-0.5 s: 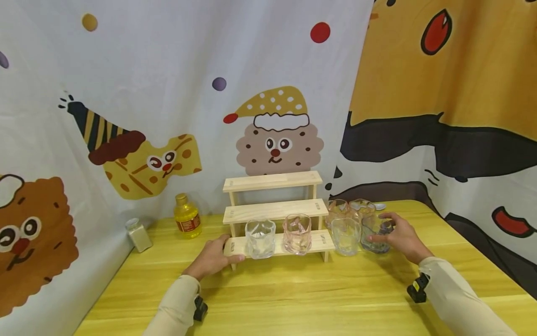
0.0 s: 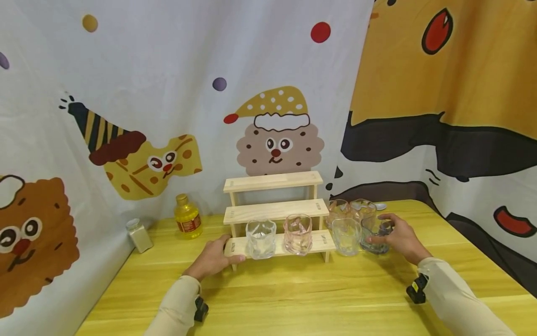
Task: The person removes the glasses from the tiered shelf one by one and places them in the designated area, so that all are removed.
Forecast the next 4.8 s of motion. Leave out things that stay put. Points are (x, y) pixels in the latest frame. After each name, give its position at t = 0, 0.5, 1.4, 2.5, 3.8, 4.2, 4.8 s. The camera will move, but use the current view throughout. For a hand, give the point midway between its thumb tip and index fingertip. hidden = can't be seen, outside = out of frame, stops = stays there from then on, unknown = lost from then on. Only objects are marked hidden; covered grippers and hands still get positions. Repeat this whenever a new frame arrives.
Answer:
pink tinted glass: (298, 234) (298, 234) (298, 234) (298, 235) (356, 264) stops
right hand: (375, 229) (376, 230) (332, 221) (299, 227) (357, 254) stops

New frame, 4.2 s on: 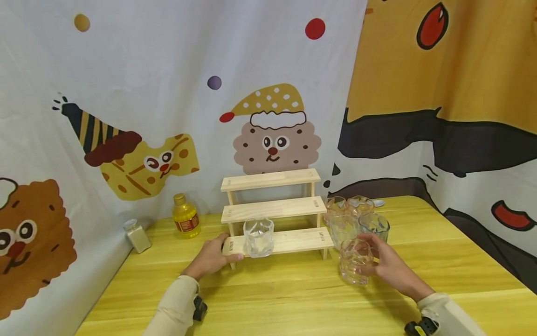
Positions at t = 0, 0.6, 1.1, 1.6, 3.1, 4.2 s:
clear glass: (258, 237) (258, 237) (258, 237) (258, 237) (263, 237) (317, 240)
right hand: (356, 253) (358, 251) (360, 251) (305, 236) (258, 228) (311, 231)

